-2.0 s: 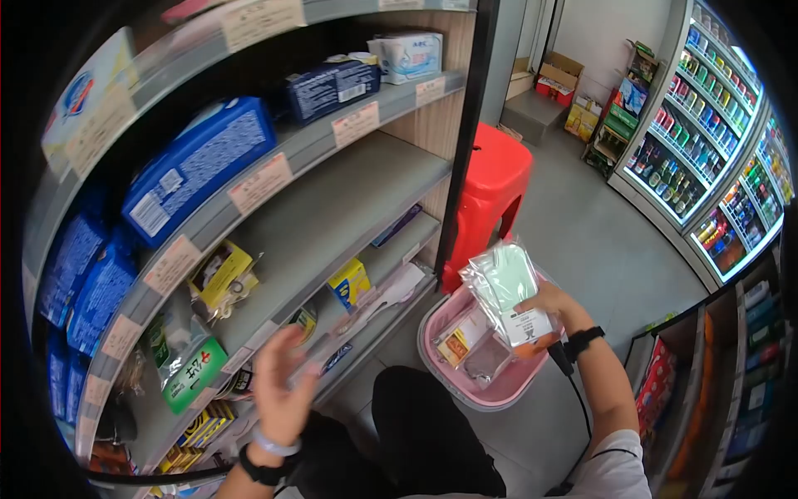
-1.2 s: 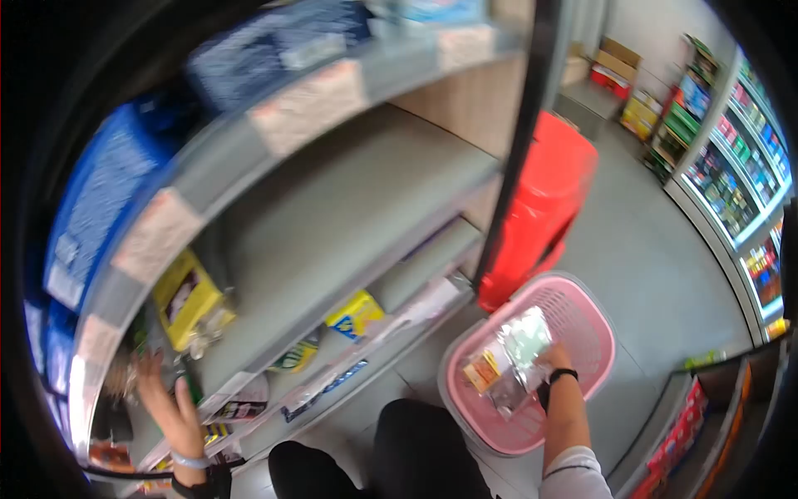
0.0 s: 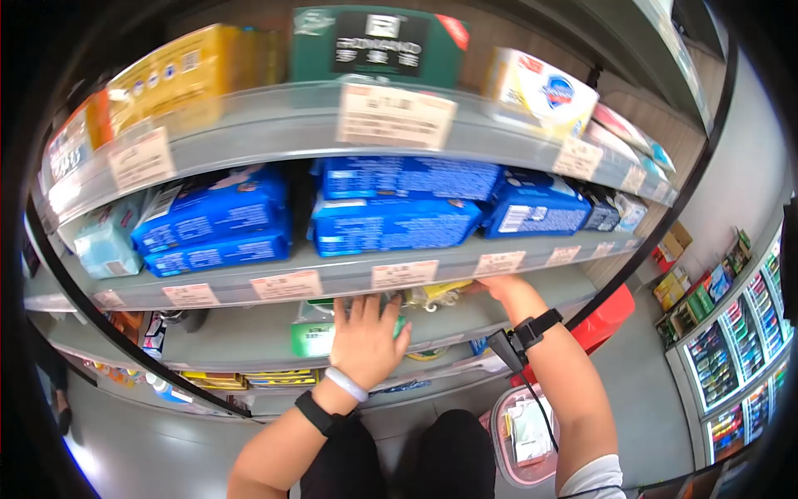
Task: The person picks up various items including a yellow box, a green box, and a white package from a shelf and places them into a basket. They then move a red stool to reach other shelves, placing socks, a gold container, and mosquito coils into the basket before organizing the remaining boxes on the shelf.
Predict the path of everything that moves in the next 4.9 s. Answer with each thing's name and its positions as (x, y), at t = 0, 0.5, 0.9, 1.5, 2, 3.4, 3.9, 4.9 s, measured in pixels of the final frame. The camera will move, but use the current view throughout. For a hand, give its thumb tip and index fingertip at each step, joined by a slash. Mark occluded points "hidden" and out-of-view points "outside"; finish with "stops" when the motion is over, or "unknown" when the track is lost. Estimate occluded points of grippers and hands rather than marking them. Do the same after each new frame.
black socks in yellow-label packets: (443, 294) (429, 297) (464, 305) (465, 374) (497, 410) (526, 423) stops
green power strip package: (322, 328) (322, 328) (322, 328) (322, 328) (322, 328) (322, 328) (322, 328) (389, 331)
left hand: (405, 327)/(395, 298) (401, 328)/(391, 298) (403, 330)/(394, 299) (466, 399)/(460, 382) (496, 447)/(490, 413) (418, 426)/(407, 400) (345, 380)/(346, 366) (326, 368)/(294, 305)
right hand: (461, 256)/(464, 246) (454, 247)/(446, 248) (479, 279)/(471, 280) (476, 436)/(499, 397) (511, 429)/(510, 408) (529, 427)/(532, 434) (496, 322)/(502, 307) (406, 282)/(405, 283)

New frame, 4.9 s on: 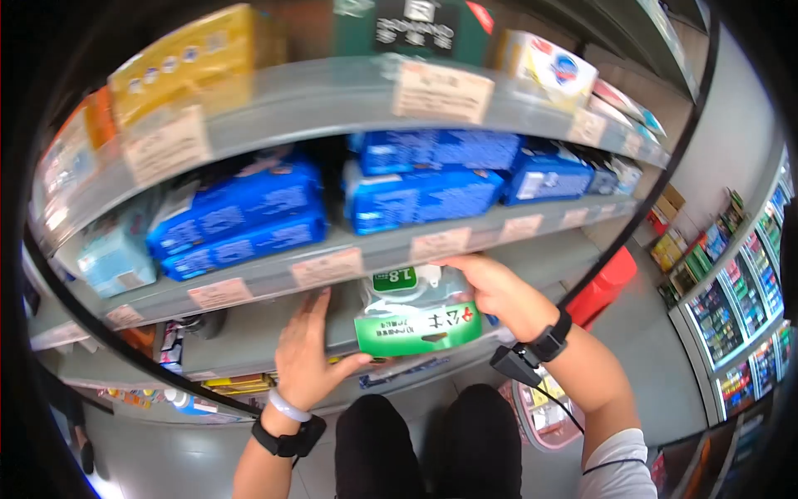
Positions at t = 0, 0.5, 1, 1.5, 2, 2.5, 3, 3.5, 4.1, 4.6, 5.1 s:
green power strip package: (416, 307) (606, 373) (566, 393) (555, 404) (585, 392) stops
stack of gold mosquito coil holders: hidden hidden hidden hidden hidden hidden hidden hidden (359, 289) (376, 290) (493, 321)
left hand: (361, 351)/(322, 291) (369, 336)/(345, 302) (345, 332)/(332, 307) (358, 330)/(335, 302) (374, 350)/(341, 302) (361, 370)/(338, 321) (359, 370)/(332, 324) (352, 380)/(332, 334) (295, 265)/(297, 252) (328, 276)/(326, 259) (370, 346)/(353, 287)
right hand: (430, 256)/(427, 258) (621, 388)/(615, 381) (566, 404)/(564, 411) (547, 409)/(547, 411) (554, 347)/(567, 335) (345, 268)/(348, 252) (293, 241)/(298, 231) (361, 266)/(367, 262) (429, 237)/(431, 232) (412, 243)/(414, 237) (524, 310)/(506, 302)

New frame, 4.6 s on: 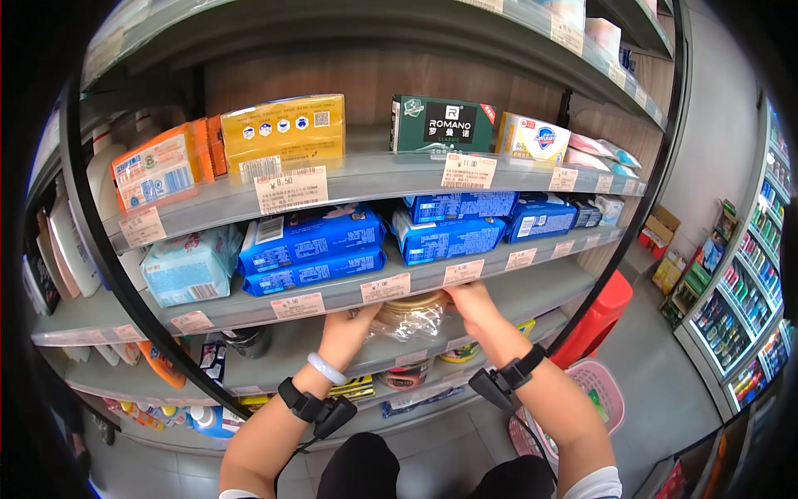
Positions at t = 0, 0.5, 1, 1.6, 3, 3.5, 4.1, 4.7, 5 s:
stack of gold mosquito coil holders: (411, 312) (506, 330) (584, 394) (546, 415) hidden (547, 412) stops
stack of gold mosquito coil holders: hidden (395, 304) (395, 304) (395, 304) (401, 313) (577, 342) (585, 395) (582, 388) (580, 391)
left hand: (376, 300)/(371, 288) (413, 349)/(399, 305) (359, 342)/(350, 311) (363, 336)/(353, 314) (380, 335)/(363, 306) (374, 330)/(364, 304) (376, 322)/(358, 300) (385, 332)/(372, 314) (366, 332)/(362, 319)
right hand: (438, 276)/(437, 272) (528, 321)/(513, 318) (591, 397)/(589, 394) (548, 420)/(551, 420) (415, 282)/(413, 285) (601, 343)/(589, 338) (591, 398)/(588, 399) (592, 392)/(602, 402) (581, 353)/(589, 346)

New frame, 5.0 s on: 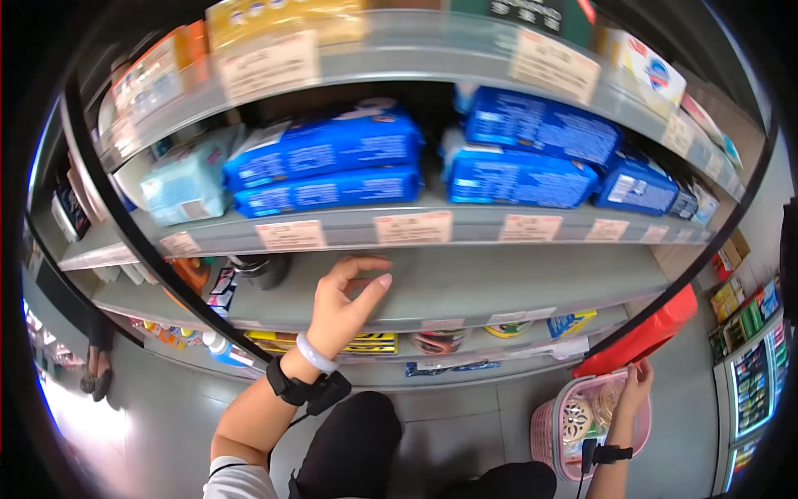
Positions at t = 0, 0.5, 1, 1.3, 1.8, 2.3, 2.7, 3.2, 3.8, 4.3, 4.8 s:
round black jar: hidden hidden hidden hidden (599, 351) (579, 444) (582, 452) stops
round black jar: (262, 269) (262, 269) (246, 267) (268, 269) (284, 279) (447, 390) (524, 421) (599, 435) (597, 444) (602, 450) (602, 450)
left hand: (387, 283)/(387, 265) (235, 281)/(208, 251) (258, 268)/(238, 237) (274, 277)/(254, 241) (281, 309)/(269, 250) (448, 430)/(446, 356) (517, 447)/(529, 399) (583, 458)/(606, 413) (484, 411)/(490, 379) (322, 329)/(325, 317) (272, 314)/(263, 295)
right hand: (633, 366)/(642, 360) (304, 285)/(345, 247) (205, 250)/(228, 231) (280, 226)/(292, 219) (585, 372)/(617, 338) (575, 455)/(593, 444) (583, 449)/(598, 435) (599, 433)/(589, 428) (596, 444)/(607, 439) (599, 373)/(608, 361) unknown

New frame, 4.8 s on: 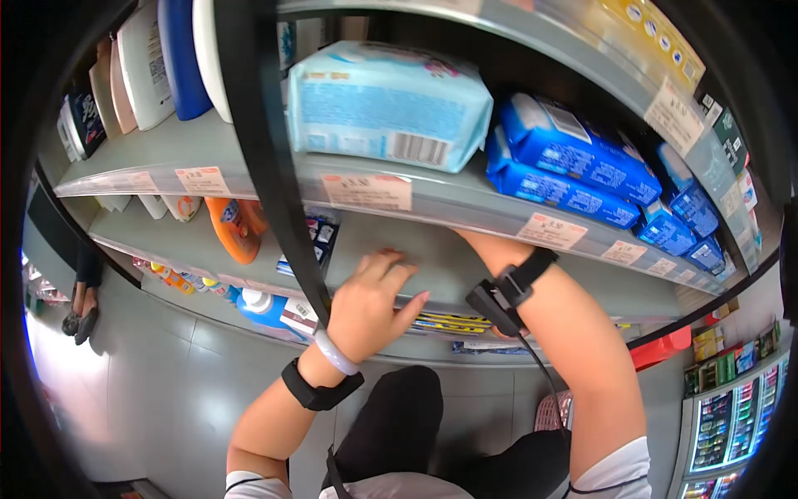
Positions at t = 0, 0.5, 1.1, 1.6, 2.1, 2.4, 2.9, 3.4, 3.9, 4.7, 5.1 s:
round black jar: hidden hidden (448, 247) (524, 292) (637, 396) (586, 428) (575, 431) stops
round black jar: hidden hidden hidden (450, 262) (529, 392) (545, 402) (589, 421) (603, 404) hidden hidden hidden
left hand: (420, 294)/(412, 270) (419, 296)/(400, 281) (429, 276)/(374, 203) (418, 248)/(441, 238) (525, 410)/(518, 366) (542, 419)/(538, 381) (579, 440)/(584, 402) (562, 425)/(561, 397) (514, 363)/(520, 348) (412, 287)/(395, 278) (413, 288)/(395, 276)

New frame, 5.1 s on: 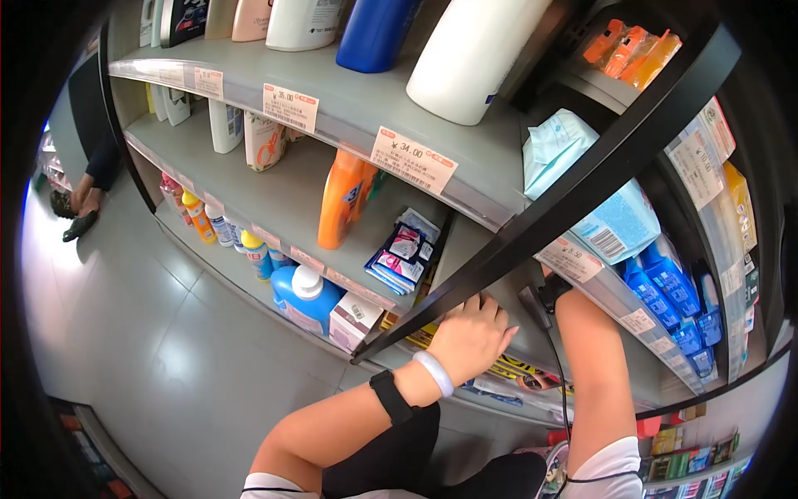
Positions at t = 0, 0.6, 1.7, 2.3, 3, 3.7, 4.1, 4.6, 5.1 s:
round black jar: hidden (535, 288) (615, 458) (563, 471) (561, 473) (561, 473) hidden hidden hidden
round black jar: hidden hidden (541, 434) (547, 457) (577, 491) (583, 486) hidden hidden hidden
left hand: (510, 331)/(494, 315) (530, 324)/(514, 263) (550, 456)/(547, 397) (548, 477)/(558, 433) (577, 493)/(603, 469) (559, 451)/(570, 429) (548, 452)/(550, 430) (518, 464)/(517, 445) (458, 473)/(459, 451)
right hand: (500, 236)/(508, 212) (553, 290)/(561, 259) (623, 460)/(631, 450) (565, 471)/(573, 474) (590, 488)/(581, 486) (596, 464)/(605, 461) (625, 395)/(633, 387) (625, 392)/(626, 389) (631, 386)/(627, 385)

